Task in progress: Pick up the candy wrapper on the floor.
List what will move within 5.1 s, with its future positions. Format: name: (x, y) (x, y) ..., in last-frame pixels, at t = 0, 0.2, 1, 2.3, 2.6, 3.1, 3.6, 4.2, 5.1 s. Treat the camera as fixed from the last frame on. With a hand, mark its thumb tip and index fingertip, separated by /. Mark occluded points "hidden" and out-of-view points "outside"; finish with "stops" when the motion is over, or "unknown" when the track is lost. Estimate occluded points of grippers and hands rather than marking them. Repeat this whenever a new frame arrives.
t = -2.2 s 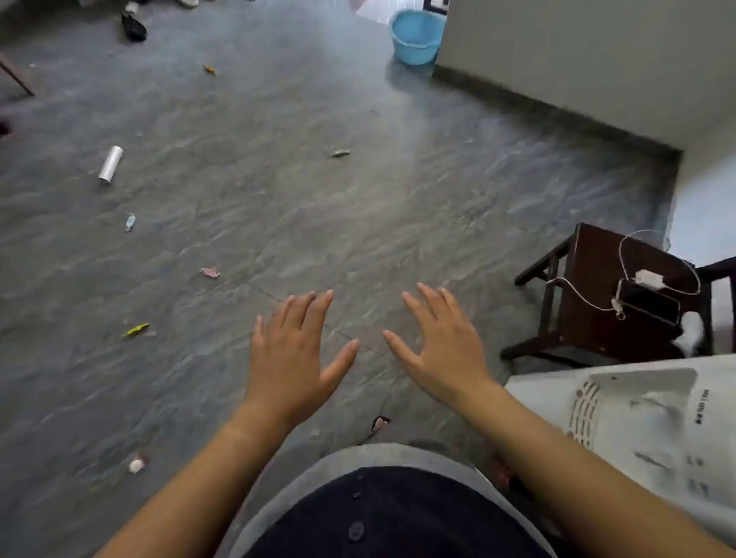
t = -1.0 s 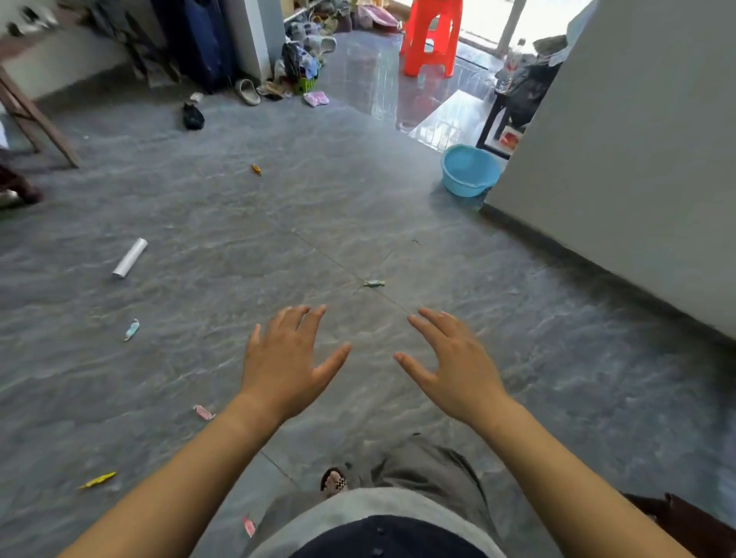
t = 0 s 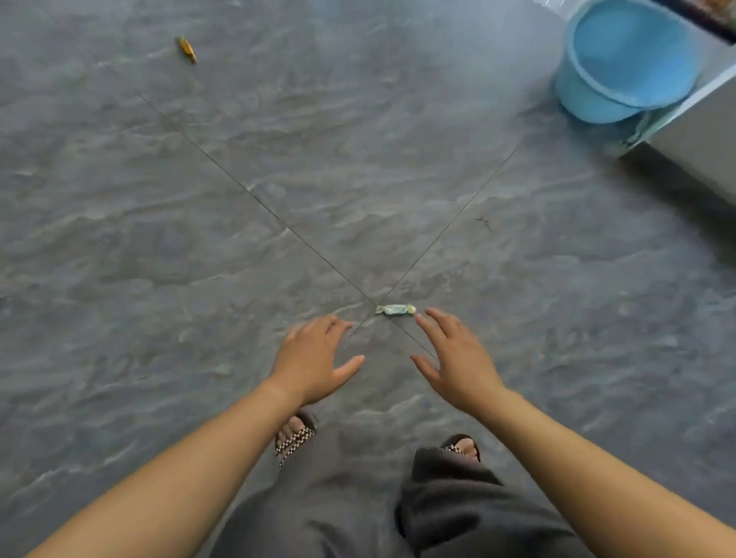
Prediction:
light blue wrapped candy: (396, 309) (396, 309) (392, 306) hidden hidden outside outside (213, 4) outside
orange-gold wrapped candy: (186, 48) (186, 48) (186, 48) (186, 48) (186, 48) (186, 48) (186, 48) (187, 49) outside
left hand: (365, 356)/(352, 324) (353, 332)/(346, 308) (354, 320)/(352, 297) unknown
right hand: (411, 350)/(417, 310) (389, 325)/(390, 299) (390, 313)/(394, 300) unknown

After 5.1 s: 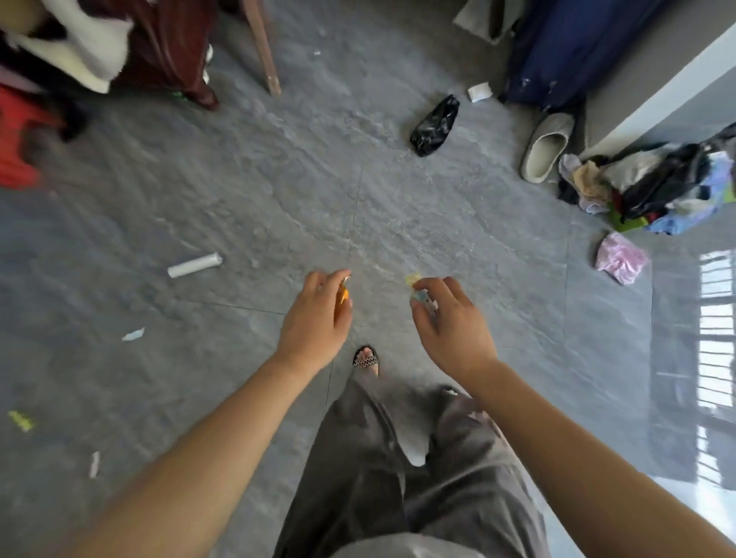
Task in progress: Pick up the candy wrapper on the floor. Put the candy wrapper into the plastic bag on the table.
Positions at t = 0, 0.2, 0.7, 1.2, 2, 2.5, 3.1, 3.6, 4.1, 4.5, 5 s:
light blue wrapped candy: (422, 295) (423, 353) outside outside outside outside outside outside outside outside outside
orange-gold wrapped candy: (344, 295) (324, 353) outside outside outside outside outside outside outside outside outside
left hand: (349, 295)/(348, 267) (337, 362)/(325, 320) outside outside outside outside outside outside outside outside outside
right hand: (416, 298)/(415, 285) (413, 370)/(408, 350) outside outside outside outside outside outside outside outside outside

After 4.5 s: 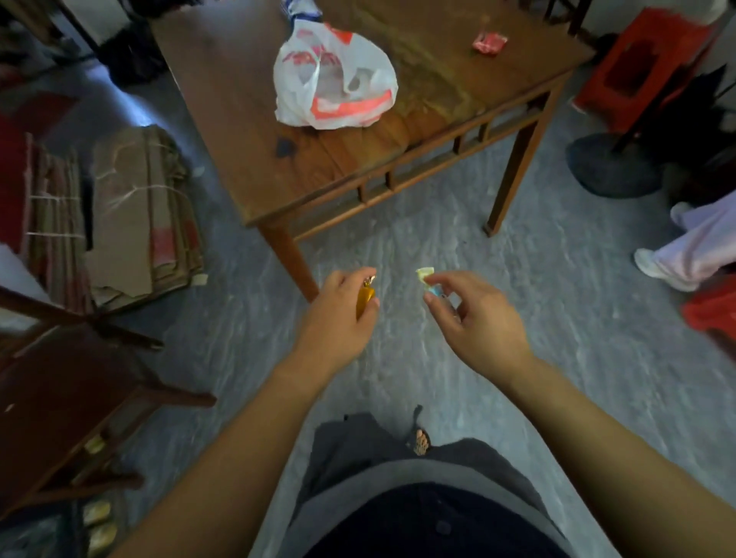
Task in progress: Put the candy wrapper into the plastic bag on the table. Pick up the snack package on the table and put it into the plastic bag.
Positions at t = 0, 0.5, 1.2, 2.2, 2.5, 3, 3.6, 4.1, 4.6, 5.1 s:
light blue wrapped candy: (432, 284) (416, 105) (373, 64) (350, 75) (318, 85) (326, 94) (326, 94) (326, 94) hidden hidden
orange-gold wrapped candy: (366, 297) (367, 113) (341, 68) (344, 94) (344, 94) (344, 94) (344, 94) (344, 94) hidden hidden
red snack packet: (490, 43) (490, 43) (490, 43) (490, 43) (490, 43) (490, 43) (490, 43) (496, 38) (488, 33) outside
left hand: (375, 295)/(373, 266) (374, 103)/(371, 89) (347, 51)/(339, 48) (303, 68)/(292, 62) (297, 78)/(290, 73) (313, 49)/(301, 45) (465, 33)/(451, 28) (508, 32)/(488, 20) (500, 19)/(481, 18) outside
right hand: (428, 297)/(426, 280) (411, 93)/(411, 87) (369, 48)/(363, 42) (344, 58)/(339, 53) (309, 67)/(309, 65) (335, 53)/(338, 46) (488, 46)/(487, 42) (527, 15)/(522, 11) (525, 6)/(518, 8) outside

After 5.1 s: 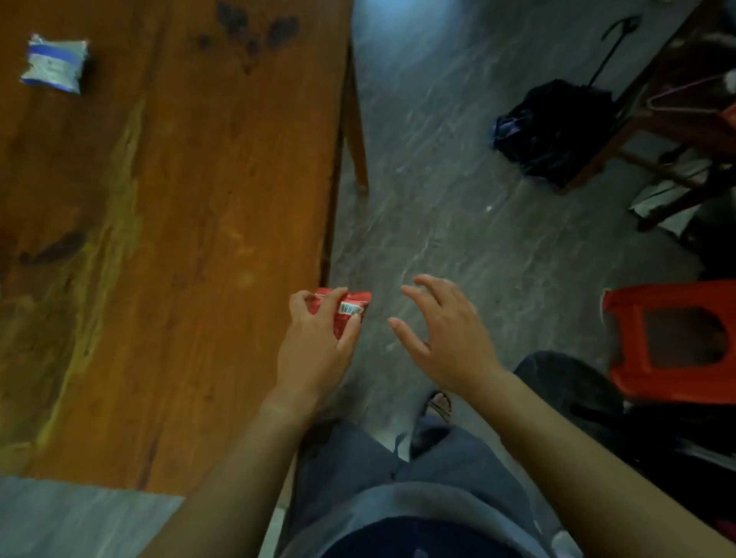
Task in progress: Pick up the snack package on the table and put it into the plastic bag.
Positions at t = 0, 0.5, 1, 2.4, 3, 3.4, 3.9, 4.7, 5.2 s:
red snack packet: (343, 307) (278, 246) (162, 155) (140, 161) (203, 246) (296, 480) outside outside outside
blue and white snack packet: (54, 63) (54, 63) (54, 63) (123, 76) (210, 168) (274, 396) (210, 526) outside outside
left hand: (358, 313)/(344, 283) (290, 235)/(265, 219) (151, 126)/(131, 129) (134, 124)/(112, 138) (193, 203)/(161, 225) (294, 462)/(266, 498) outside outside outside
right hand: (392, 317)/(405, 288) (347, 206)/(353, 188) (183, 111)/(176, 91) (121, 83)/(105, 76) (209, 170)/(188, 176) (287, 416)/(254, 418) (215, 554)/(188, 550) outside outside

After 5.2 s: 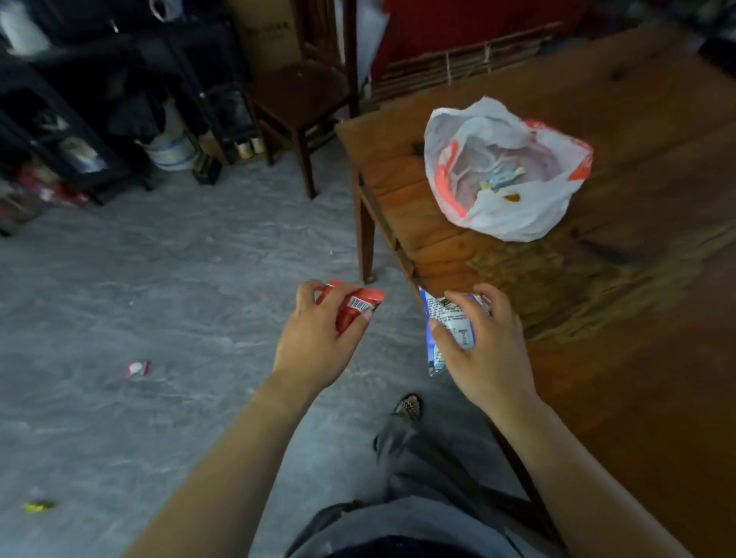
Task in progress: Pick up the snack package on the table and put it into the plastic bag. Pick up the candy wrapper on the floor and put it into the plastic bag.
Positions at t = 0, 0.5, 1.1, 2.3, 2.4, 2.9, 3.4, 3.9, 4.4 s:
red snack packet: (354, 304) (445, 187) (495, 184) (470, 178) (470, 178) (470, 178) (470, 178) hidden hidden
blue and white snack packet: (452, 322) (533, 177) (556, 183) (505, 160) (507, 158) (507, 167) (507, 167) hidden hidden
left hand: (368, 310)/(358, 285) (465, 174)/(462, 152) (506, 166)/(516, 155) (475, 134)/(485, 129) (476, 135)/(486, 126) (444, 138)/(440, 129) (274, 210)/(261, 206) outside outside
right hand: (435, 323)/(446, 295) (522, 168)/(548, 149) (543, 166)/(593, 167) (495, 152)/(517, 151) (496, 150)/(520, 150) (461, 156)/(483, 156) (315, 201)/(329, 180) outside/(19, 254) outside

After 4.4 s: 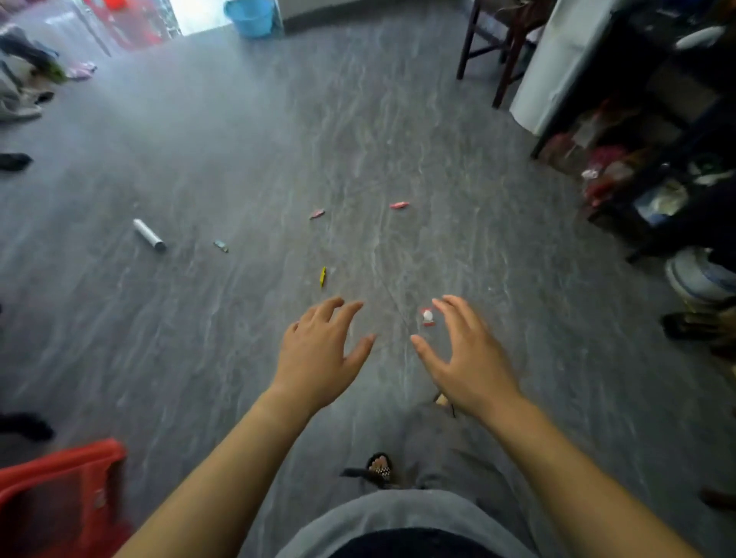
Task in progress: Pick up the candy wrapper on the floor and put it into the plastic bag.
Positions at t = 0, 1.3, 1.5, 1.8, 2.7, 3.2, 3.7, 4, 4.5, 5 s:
white candy in red-edged clear wrapper: (428, 316) (422, 314) (410, 308) (386, 290) (368, 279) (388, 193) (403, 155) (442, 193) (567, 398) outside
yellow wrapped candy: (323, 276) (323, 276) (323, 276) (323, 276) (332, 268) (340, 169) (351, 114) (408, 125) (557, 295) outside
left hand: (375, 334)/(358, 302) (388, 293)/(390, 284) (377, 299)/(379, 287) (368, 296)/(368, 284) (330, 274)/(331, 265) (338, 174)/(339, 168) (345, 116)/(350, 115) (402, 122)/(408, 124) (551, 296)/(561, 295) outside
right hand: (412, 334)/(434, 296) (417, 314)/(423, 307) (405, 308)/(409, 300) (381, 292)/(387, 281) (364, 279)/(365, 270) (378, 185)/(381, 178) (393, 139)/(406, 136) (434, 172)/(450, 173) (573, 376)/(599, 383) outside

